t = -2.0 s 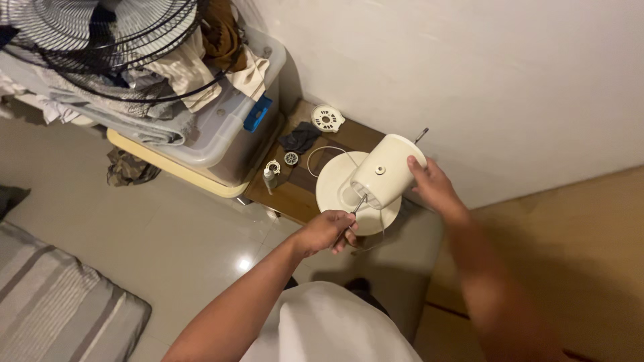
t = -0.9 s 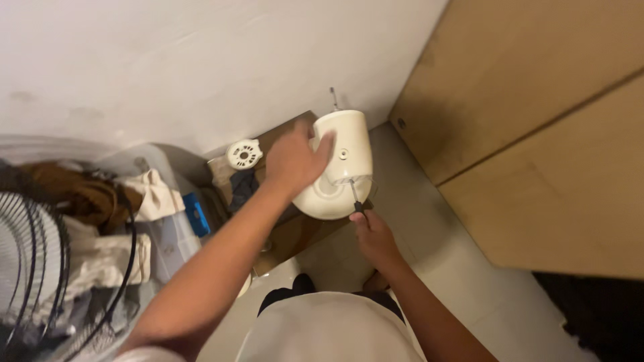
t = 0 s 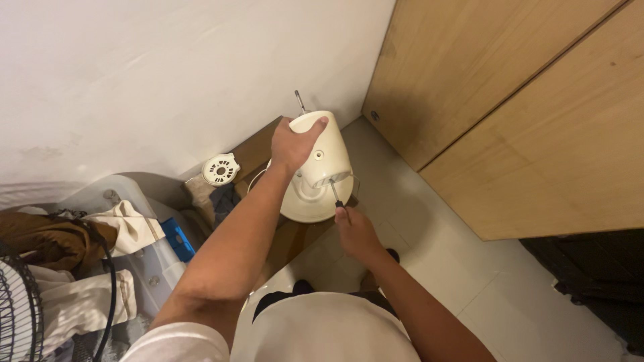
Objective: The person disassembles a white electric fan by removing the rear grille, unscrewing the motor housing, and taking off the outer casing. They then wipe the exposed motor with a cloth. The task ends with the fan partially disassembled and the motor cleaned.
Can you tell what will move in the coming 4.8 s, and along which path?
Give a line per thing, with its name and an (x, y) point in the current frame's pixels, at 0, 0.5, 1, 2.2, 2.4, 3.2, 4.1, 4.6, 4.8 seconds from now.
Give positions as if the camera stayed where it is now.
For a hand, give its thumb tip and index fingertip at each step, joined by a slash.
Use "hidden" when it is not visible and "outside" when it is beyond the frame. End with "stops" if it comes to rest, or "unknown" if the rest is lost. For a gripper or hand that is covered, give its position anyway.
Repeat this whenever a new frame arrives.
screwdriver with black grip: (340, 206) (343, 206) (342, 209) (343, 208) (344, 207) (345, 208) (349, 212) (354, 211) (356, 211)
left hand: (325, 121)/(301, 127) (324, 121)/(300, 129) (324, 122)/(300, 130) (324, 124)/(302, 132) (323, 125)/(300, 132) (325, 129)/(300, 135) (321, 127)/(302, 137) (357, 235)/(353, 240) (369, 223)/(366, 232)
right hand: (339, 208)/(338, 221) (340, 205)/(340, 224) (346, 196)/(337, 212) (343, 197)/(339, 213) (338, 196)/(338, 211) (340, 196)/(336, 207) (344, 199)/(338, 206) (348, 192)/(341, 204) (347, 192)/(344, 205)

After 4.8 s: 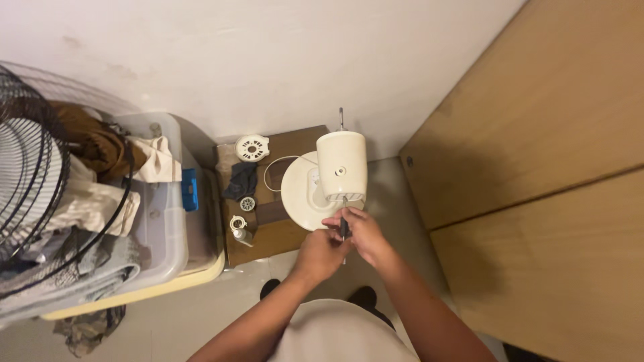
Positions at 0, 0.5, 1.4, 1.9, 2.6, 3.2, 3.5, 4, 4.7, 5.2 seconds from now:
screwdriver with black grip: (344, 227) (347, 227) (351, 230) (353, 231) (352, 230) (364, 228) (364, 228) (363, 231) (359, 228) (356, 228)
left hand: (351, 242)/(345, 250) (351, 236)/(354, 249) (355, 244)/(356, 253) (356, 246)/(353, 256) (360, 241)/(358, 252) (377, 238)/(363, 247) (378, 239)/(361, 247) (378, 241)/(364, 250) (363, 232)/(366, 244) (362, 234)/(351, 246)
right hand: (345, 207)/(337, 217) (352, 214)/(341, 220) (354, 229)/(348, 233) (356, 229)/(350, 230) (356, 228)/(353, 236) (376, 263)/(368, 266) (366, 263)/(366, 269) (366, 265)/(361, 269) (362, 260)/(362, 266) (359, 259)/(355, 264)

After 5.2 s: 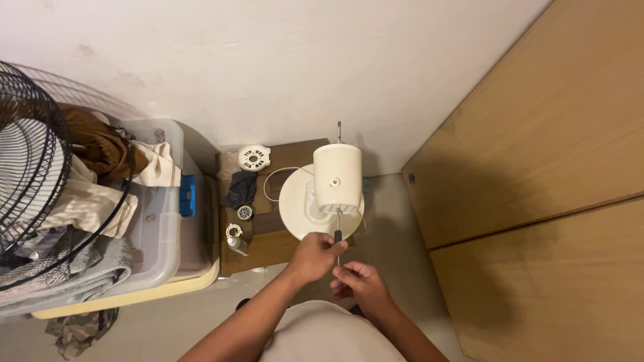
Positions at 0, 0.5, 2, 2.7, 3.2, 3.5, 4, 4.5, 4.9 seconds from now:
left hand: (344, 245)/(332, 256) (344, 243)/(344, 256) (346, 239)/(349, 247) (350, 236)/(351, 250) (350, 238)/(350, 251) (353, 242)/(345, 254) (352, 243)/(342, 256) (351, 241)/(350, 253) (353, 242)/(349, 255)
right hand: (339, 270)/(335, 275) (337, 270)/(338, 277) (351, 270)/(343, 276) (350, 270)/(341, 276) (349, 272)/(343, 278) (353, 268)/(347, 274) (353, 268)/(342, 271) (353, 269)/(342, 276) (347, 270)/(345, 276)

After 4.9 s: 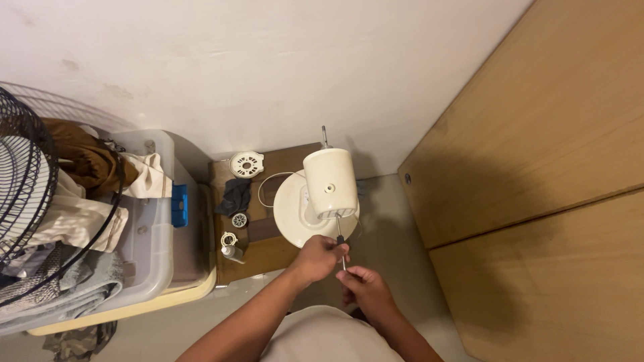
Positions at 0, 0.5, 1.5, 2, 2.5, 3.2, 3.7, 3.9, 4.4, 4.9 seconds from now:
left hand: (347, 247)/(343, 260) (350, 249)/(336, 257) (346, 242)/(344, 253) (343, 243)/(340, 249) (345, 243)/(340, 250) (343, 240)/(336, 248) (342, 240)/(337, 251) (340, 240)/(339, 248) (341, 242)/(344, 249) (343, 242)/(346, 249)
right hand: (342, 275)/(340, 281) (346, 270)/(336, 278) (345, 266)/(336, 276) (343, 266)/(333, 275) (343, 266)/(330, 271) (344, 267)/(330, 271) (343, 269)/(333, 271) stops

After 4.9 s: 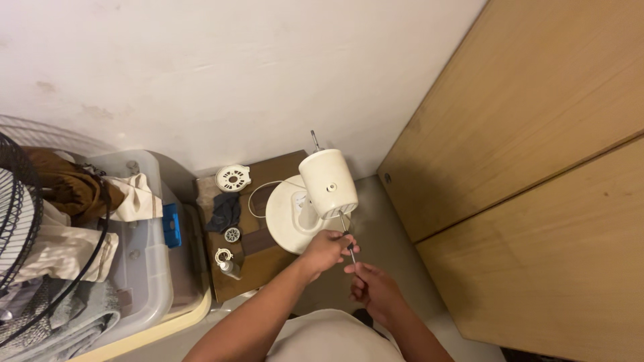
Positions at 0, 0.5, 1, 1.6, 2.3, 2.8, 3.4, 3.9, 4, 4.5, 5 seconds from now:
left hand: (350, 237)/(354, 244) (350, 236)/(355, 242) (353, 238)/(358, 244) (354, 236)/(360, 243) (357, 241)/(352, 254) (358, 237)/(358, 249) (356, 237)/(361, 248) (362, 241)/(349, 258) (359, 243)/(347, 259) (364, 236)/(364, 249) (367, 229)/(372, 240)
right hand: (358, 264)/(347, 271) (356, 266)/(346, 270) (358, 267)/(349, 272) (360, 262)/(351, 270) (359, 264)/(350, 268) (361, 266)/(352, 269) (363, 263)/(353, 271) (362, 263)/(352, 271) (361, 264)/(353, 271) (370, 262)/(360, 270) (373, 260)/(362, 268)

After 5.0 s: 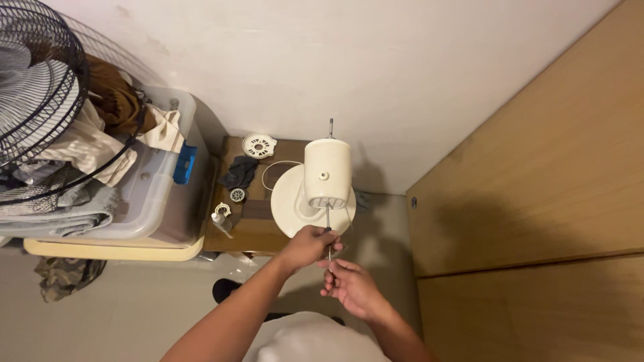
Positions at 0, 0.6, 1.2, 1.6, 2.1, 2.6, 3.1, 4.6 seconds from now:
screwdriver with black grip: (329, 236) (325, 237) (322, 238) (326, 261) (334, 264) (332, 265) (301, 250) (274, 213)
left hand: (338, 231)/(339, 245) (333, 233)/(331, 245) (323, 209)/(326, 218) (322, 210)/(326, 213) (317, 207)/(323, 212) (319, 212)/(324, 219) (263, 217)/(265, 227) (234, 199)/(235, 204)
right hand: (333, 264)/(320, 266) (328, 267)/(318, 267) (322, 273)/(316, 273) (329, 291)/(324, 291) (337, 293)/(331, 294) (334, 293)/(329, 295) (305, 275)/(302, 278) (271, 223)/(273, 228)

